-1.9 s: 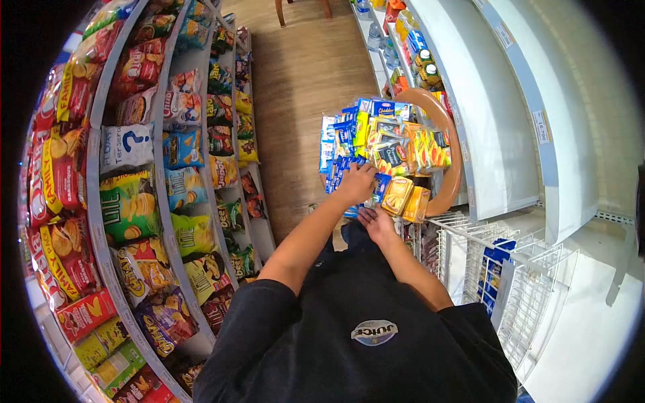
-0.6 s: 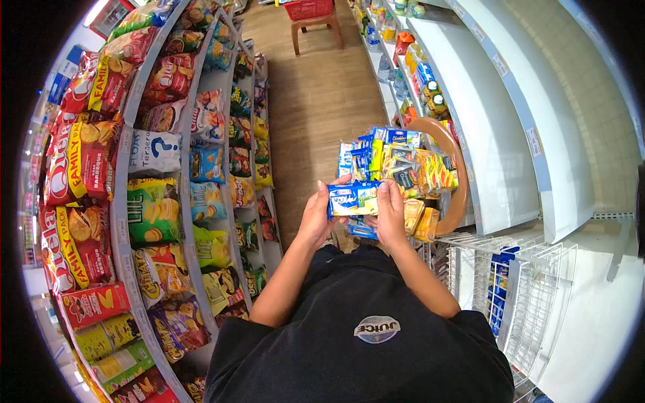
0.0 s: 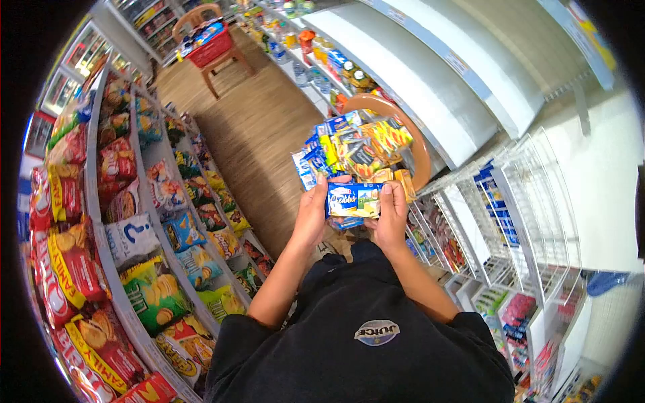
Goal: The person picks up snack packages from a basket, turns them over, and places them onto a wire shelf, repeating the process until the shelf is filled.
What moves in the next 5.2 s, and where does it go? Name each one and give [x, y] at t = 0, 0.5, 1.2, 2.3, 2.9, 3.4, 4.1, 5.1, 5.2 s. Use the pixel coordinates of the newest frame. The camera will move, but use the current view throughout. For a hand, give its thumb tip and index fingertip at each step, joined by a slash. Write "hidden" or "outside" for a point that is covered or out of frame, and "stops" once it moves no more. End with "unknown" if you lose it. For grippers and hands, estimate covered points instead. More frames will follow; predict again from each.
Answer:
blue Kraft Cheddar pack: [355, 200] [428, 227] [534, 258] [506, 219] stops
left hand: [321, 172]/[347, 178] [434, 196]/[450, 211] [563, 277]/[561, 267] [519, 217]/[523, 214] [575, 238]/[581, 234] [405, 252]/[406, 250] [307, 222]/[312, 221] [305, 155]/[297, 148] [308, 157]/[302, 150]
right hand: [388, 184]/[381, 191] [483, 235]/[473, 239] [566, 299]/[564, 293] [527, 246]/[530, 228] [568, 266]/[578, 251] [426, 306]/[421, 304] [400, 240]/[396, 240] [313, 147]/[309, 139] [314, 150]/[311, 144]

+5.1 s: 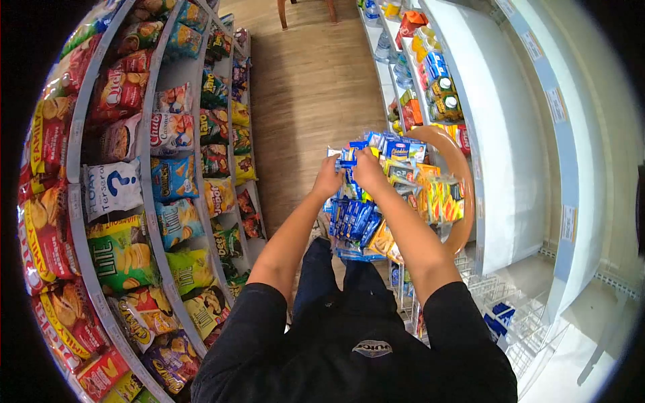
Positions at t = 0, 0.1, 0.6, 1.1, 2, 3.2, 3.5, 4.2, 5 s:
blue Kraft Cheddar pack: [346, 163] [346, 163] [341, 166] [342, 171] [331, 212] outside outside [496, 384] [493, 379]
left hand: [343, 165]/[338, 151] [344, 168]/[342, 156] [342, 167]/[341, 161] [329, 159]/[337, 161] [297, 199]/[323, 189] outside/[478, 388] outside [500, 375]/[507, 374] [496, 374]/[505, 366]
right hand: [356, 165]/[356, 152] [355, 165]/[355, 155] [347, 169]/[351, 162] [350, 165]/[355, 158] [368, 193]/[357, 193] outside outside [492, 385]/[498, 385] [494, 383]/[499, 375]

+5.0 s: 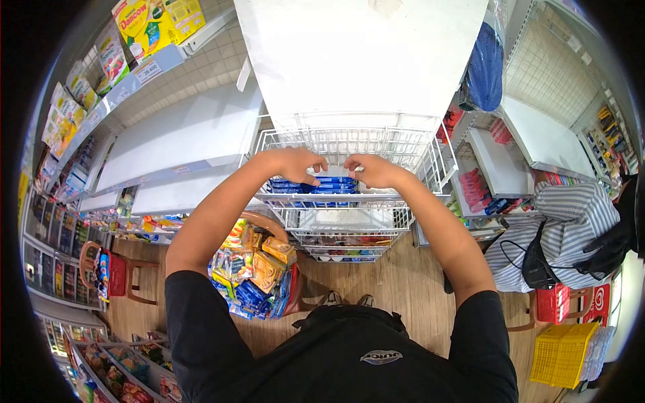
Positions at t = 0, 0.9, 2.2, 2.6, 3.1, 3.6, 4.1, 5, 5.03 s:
blue Kraft Cheddar pack: hidden hidden hidden [214, 287] [216, 290] [204, 297] [206, 308] [218, 312] [219, 311]
left hand: [316, 183]/[322, 168] [317, 283]/[321, 279] [216, 305]/[218, 304] [218, 291]/[214, 294] [219, 292]/[216, 295] [195, 297]/[200, 296] [188, 318]/[191, 306] [196, 323]/[202, 308] [196, 322]/[203, 307]
right hand: [350, 173]/[347, 166] [347, 262]/[342, 263] [199, 283]/[199, 284] [202, 285]/[204, 278] [203, 285]/[205, 281] [190, 293]/[192, 291] [197, 295]/[202, 299] [208, 297]/[213, 303] [209, 296]/[214, 303]

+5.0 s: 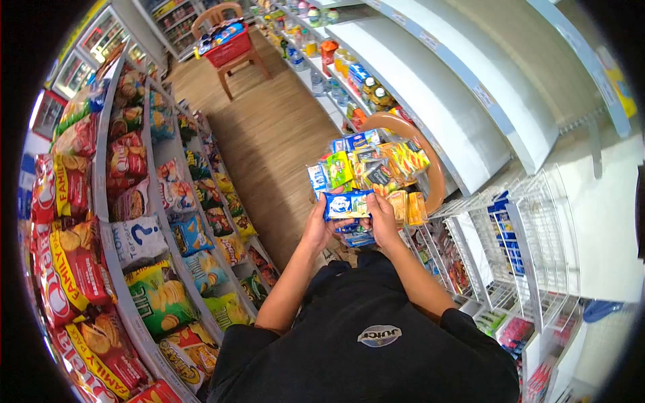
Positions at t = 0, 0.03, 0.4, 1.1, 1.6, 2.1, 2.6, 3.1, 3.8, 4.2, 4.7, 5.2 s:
blue Kraft Cheddar pack: [347, 206] [350, 206] [399, 223] [509, 293] [559, 249] [527, 243] [529, 243] [528, 242] [528, 242] hidden hidden hidden
left hand: [321, 191]/[342, 188] [323, 192]/[344, 188] [381, 204]/[400, 203] [523, 295]/[525, 282] [564, 254]/[568, 244] [531, 233]/[534, 231] [537, 239]/[537, 238] [542, 243]/[543, 237] [434, 276]/[435, 275] [368, 260]/[371, 259] [332, 242]/[336, 241] [362, 221]/[366, 223]
right hand: [370, 192]/[362, 199] [374, 194]/[365, 200] [432, 219]/[419, 223] [534, 307]/[526, 303] [566, 267]/[571, 262] [537, 260]/[540, 253] [541, 258]/[540, 249] [546, 255]/[546, 247] [454, 305]/[451, 302] [427, 293]/[425, 293] [379, 224]/[378, 224] [363, 196]/[367, 184]

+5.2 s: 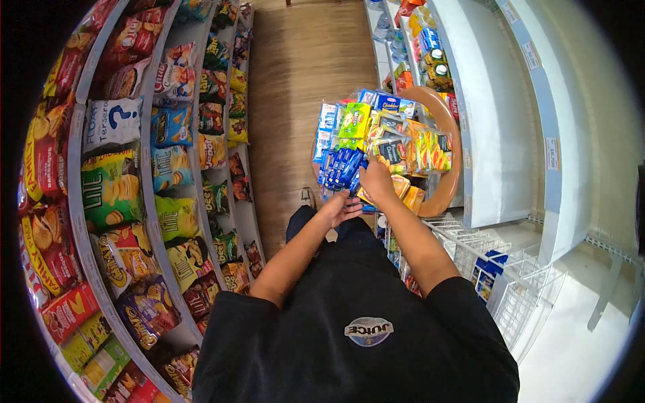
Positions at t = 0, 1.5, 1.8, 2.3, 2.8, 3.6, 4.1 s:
blue Kraft Cheddar pack: [358, 179] [348, 207] [336, 183] [346, 183] [343, 186] [350, 198] [432, 310]
left hand: [349, 188]/[353, 191] [339, 202]/[343, 195] [323, 168]/[333, 167] [323, 158]/[344, 154] [314, 158]/[341, 155] [320, 166]/[348, 164] [438, 272]/[449, 277]
right hand: [363, 164]/[374, 153] [348, 174]/[349, 179] [350, 166]/[351, 163] [372, 177]/[368, 175] [381, 171]/[378, 171] [402, 191]/[396, 187] [457, 325]/[455, 314]

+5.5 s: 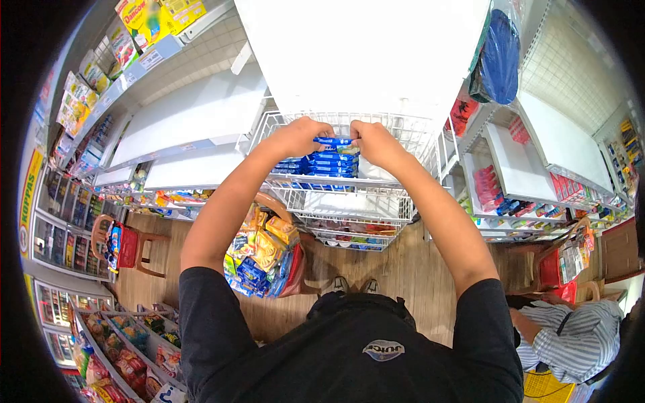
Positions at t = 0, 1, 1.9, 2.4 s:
blue Kraft Cheddar pack: [336, 144] [328, 166] [327, 167] [322, 169]
left hand: [321, 147]/[330, 134] [314, 170]/[323, 160] [312, 168]/[322, 157] [296, 142]/[302, 132]
right hand: [356, 138]/[358, 136] [343, 166]/[344, 161] [340, 167]/[342, 163] [364, 149]/[364, 145]

